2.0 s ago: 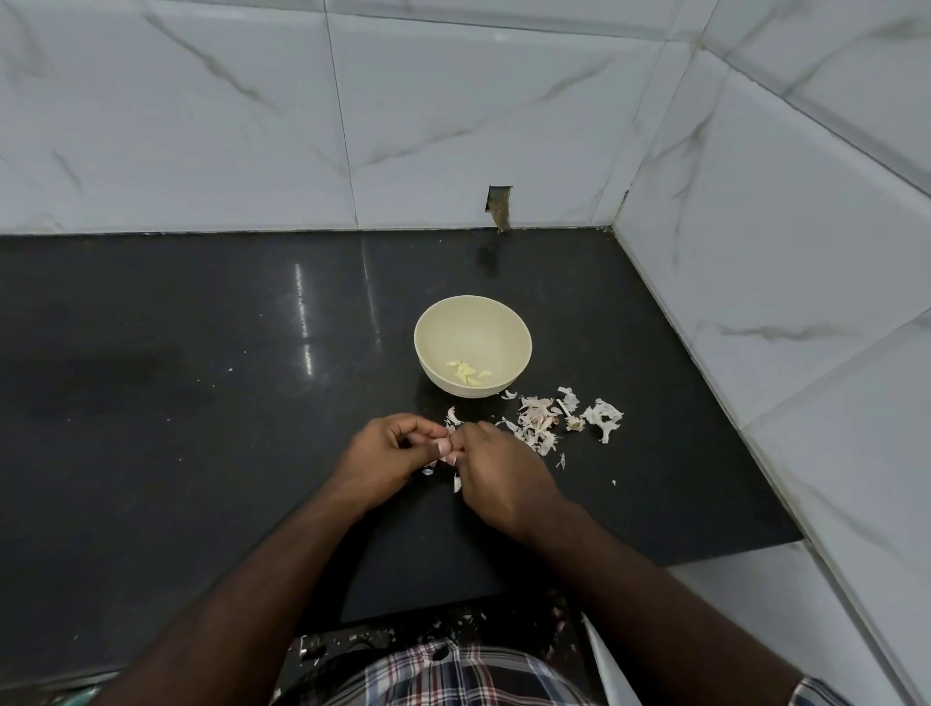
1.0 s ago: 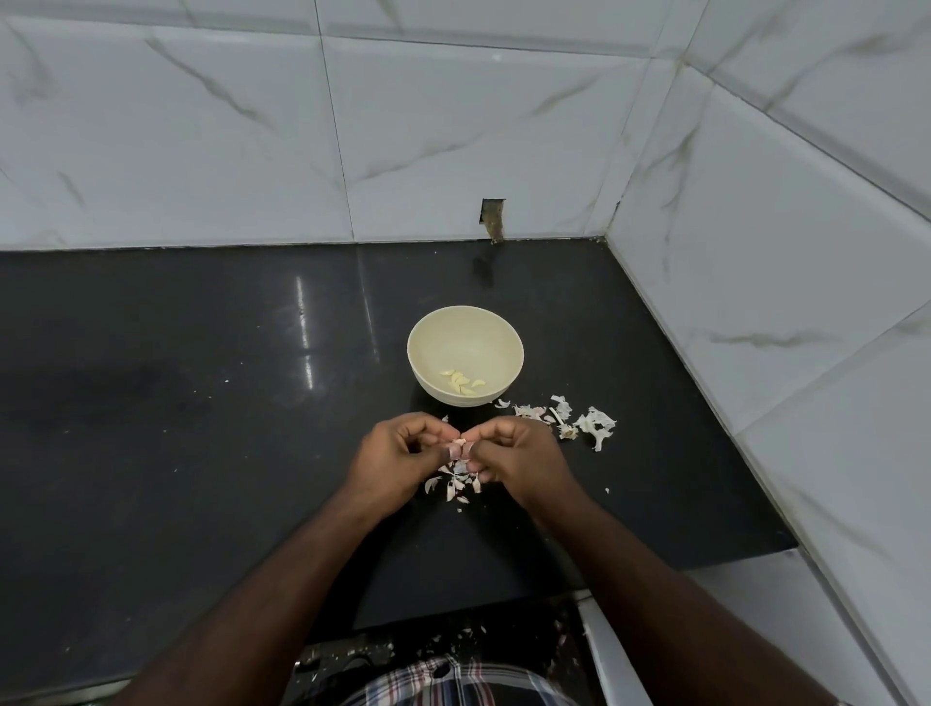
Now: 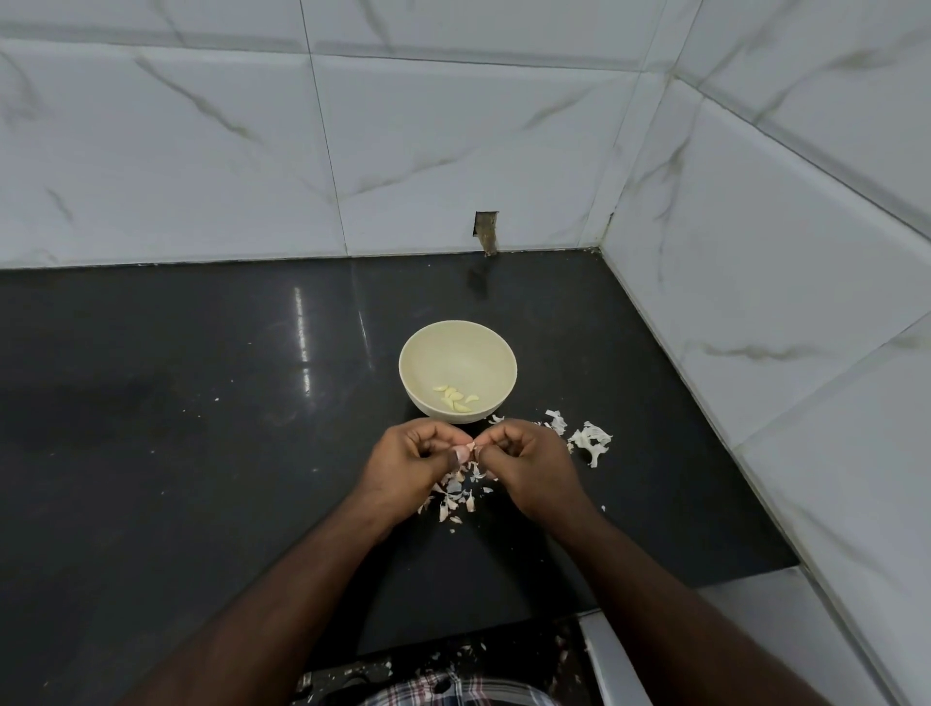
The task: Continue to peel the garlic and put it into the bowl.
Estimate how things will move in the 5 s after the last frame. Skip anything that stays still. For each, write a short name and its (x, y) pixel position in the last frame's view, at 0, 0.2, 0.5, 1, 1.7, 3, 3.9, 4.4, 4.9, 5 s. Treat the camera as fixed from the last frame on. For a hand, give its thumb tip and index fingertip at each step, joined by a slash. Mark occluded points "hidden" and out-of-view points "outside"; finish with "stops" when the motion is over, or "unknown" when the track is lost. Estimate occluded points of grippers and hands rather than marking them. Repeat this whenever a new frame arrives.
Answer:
small garlic clove: (470, 447) (475, 443) (474, 441) (476, 445) (480, 459) (486, 467) (487, 458) stops
left hand: (469, 452)/(471, 445) (470, 448)/(474, 441) (475, 455)/(477, 443) (475, 452)/(481, 438) (476, 461)/(487, 452) (474, 463)/(494, 462) (489, 470)/(486, 461) (490, 452)/(500, 463) (480, 456)/(490, 456) (481, 458)/(492, 456)
right hand: (479, 453)/(475, 453) (485, 446)/(476, 446) (478, 443)/(479, 450) (515, 446)/(504, 431) (495, 469)/(490, 470) (493, 472)/(492, 467) (494, 457)/(491, 456) (509, 452)/(503, 451) (502, 461)/(499, 461) (501, 459)/(497, 457)

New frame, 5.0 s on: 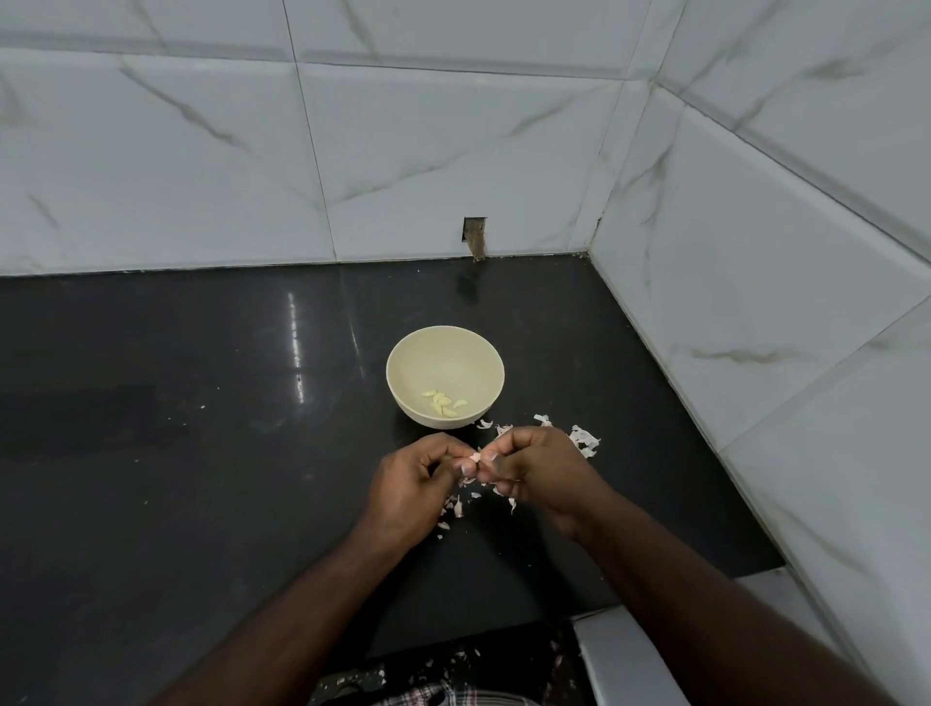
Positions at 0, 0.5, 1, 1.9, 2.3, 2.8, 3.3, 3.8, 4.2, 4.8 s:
right hand: (487, 465)/(483, 463) (487, 463)/(478, 460) (486, 464)/(481, 464) (506, 449)/(496, 437) (482, 455)/(478, 456) (487, 457)/(480, 460) (486, 466)/(488, 466) (488, 471)/(490, 471) (484, 470)/(485, 471) (486, 460)/(481, 462)

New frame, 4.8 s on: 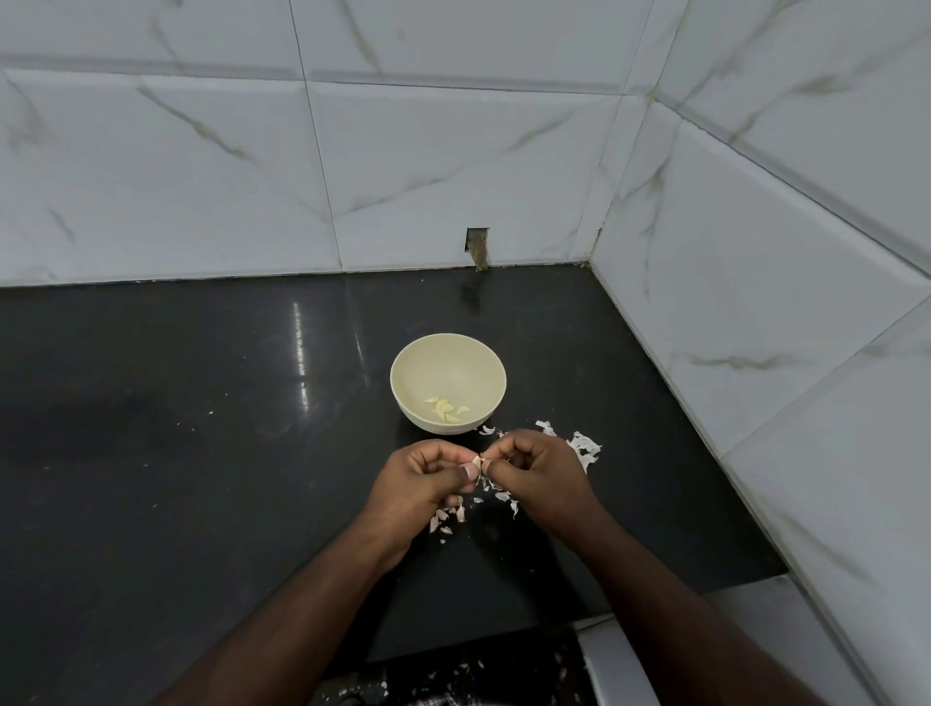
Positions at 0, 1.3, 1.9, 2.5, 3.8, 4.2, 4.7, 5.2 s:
small garlic clove: (479, 461) (464, 452) (467, 453) (469, 459) (468, 455) (462, 449) (462, 446) (465, 457)
left hand: (474, 472)/(477, 466) (461, 457)/(464, 451) (465, 458)/(466, 451) (468, 468)/(473, 457) (465, 463)/(469, 454) (456, 453)/(460, 441) (462, 453)/(463, 441) (463, 460)/(468, 449)
right hand: (487, 465)/(483, 467) (503, 468)/(503, 468) (481, 463)/(477, 448) (479, 464)/(479, 473) (483, 459)/(475, 443) (520, 439)/(502, 432) (474, 456)/(470, 457) (474, 469)/(470, 467)

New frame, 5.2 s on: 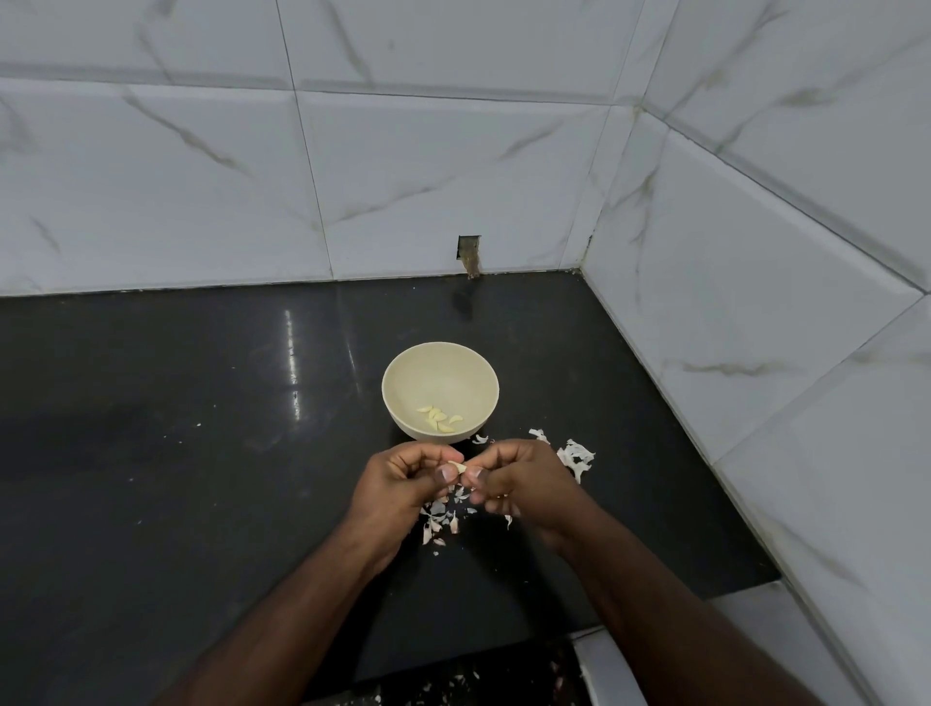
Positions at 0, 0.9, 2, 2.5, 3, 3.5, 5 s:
right hand: (467, 479)/(464, 478) (464, 468)/(467, 471) (462, 472)/(465, 458) (467, 476)/(472, 460) (472, 467)/(471, 455) (501, 464)/(485, 452) (469, 469)/(463, 453)

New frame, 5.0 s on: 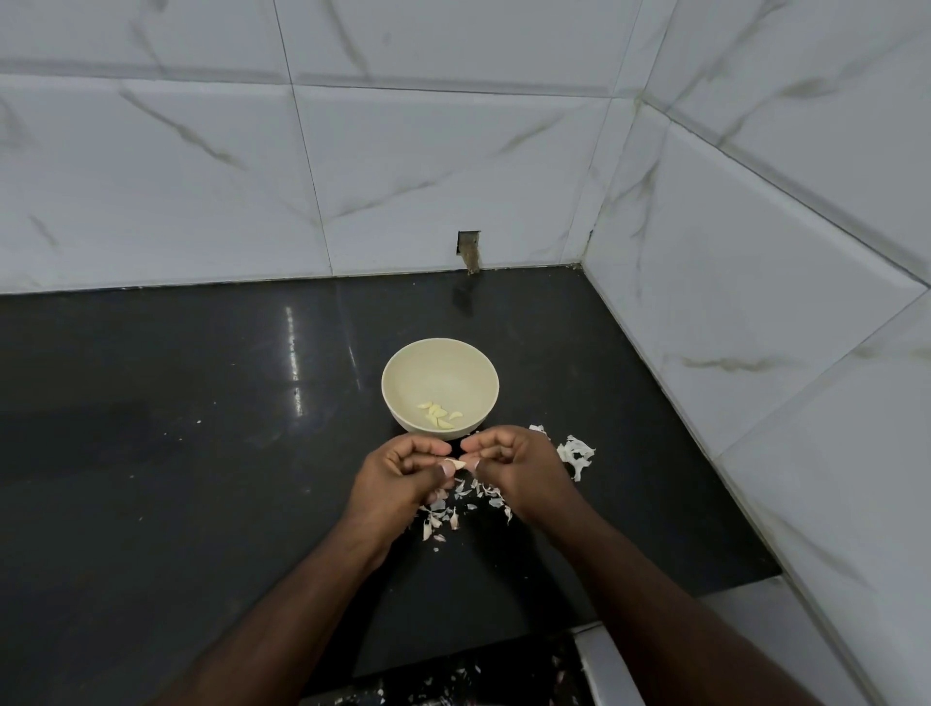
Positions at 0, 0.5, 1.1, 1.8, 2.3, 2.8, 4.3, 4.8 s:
small garlic clove: (458, 464) (473, 410) hidden hidden hidden hidden hidden hidden
small garlic clove: hidden hidden hidden hidden (443, 502) (444, 481) (451, 477) (450, 476)
left hand: (450, 470)/(447, 454) (410, 460)/(426, 452) (410, 506)/(413, 493) (412, 508)/(413, 498) (420, 497)/(421, 493) (443, 490)/(445, 478) (447, 483)/(451, 482) (444, 478)/(451, 473)
right hand: (469, 464)/(463, 449) (477, 411)/(475, 399) (458, 502)/(444, 491) (468, 510)/(453, 502) (450, 503)/(450, 504) (443, 485)/(445, 488) (453, 476)/(459, 483) (462, 473)/(456, 449)

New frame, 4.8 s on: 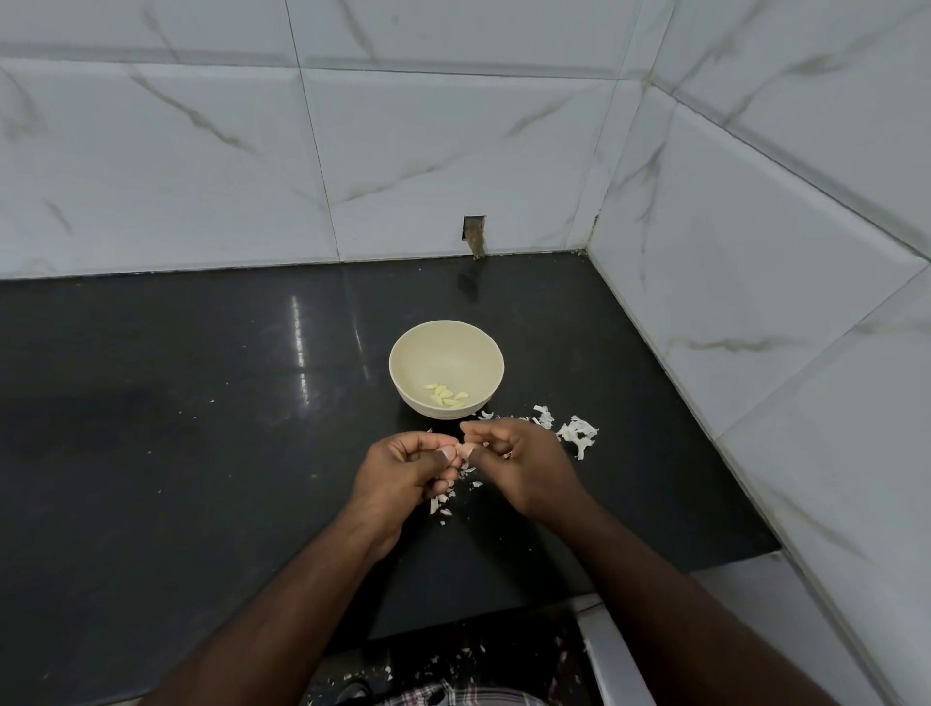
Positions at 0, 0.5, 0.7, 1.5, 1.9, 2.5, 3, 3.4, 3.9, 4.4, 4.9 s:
right hand: (468, 449)/(462, 426) (494, 442)/(482, 435) (481, 449)/(468, 428) (461, 448)/(453, 436) (458, 450)/(454, 428) (463, 448)/(462, 441) (454, 450)/(456, 436) (455, 443)/(458, 429) (461, 442)/(456, 430) (464, 445)/(468, 442) (474, 444)/(470, 438)

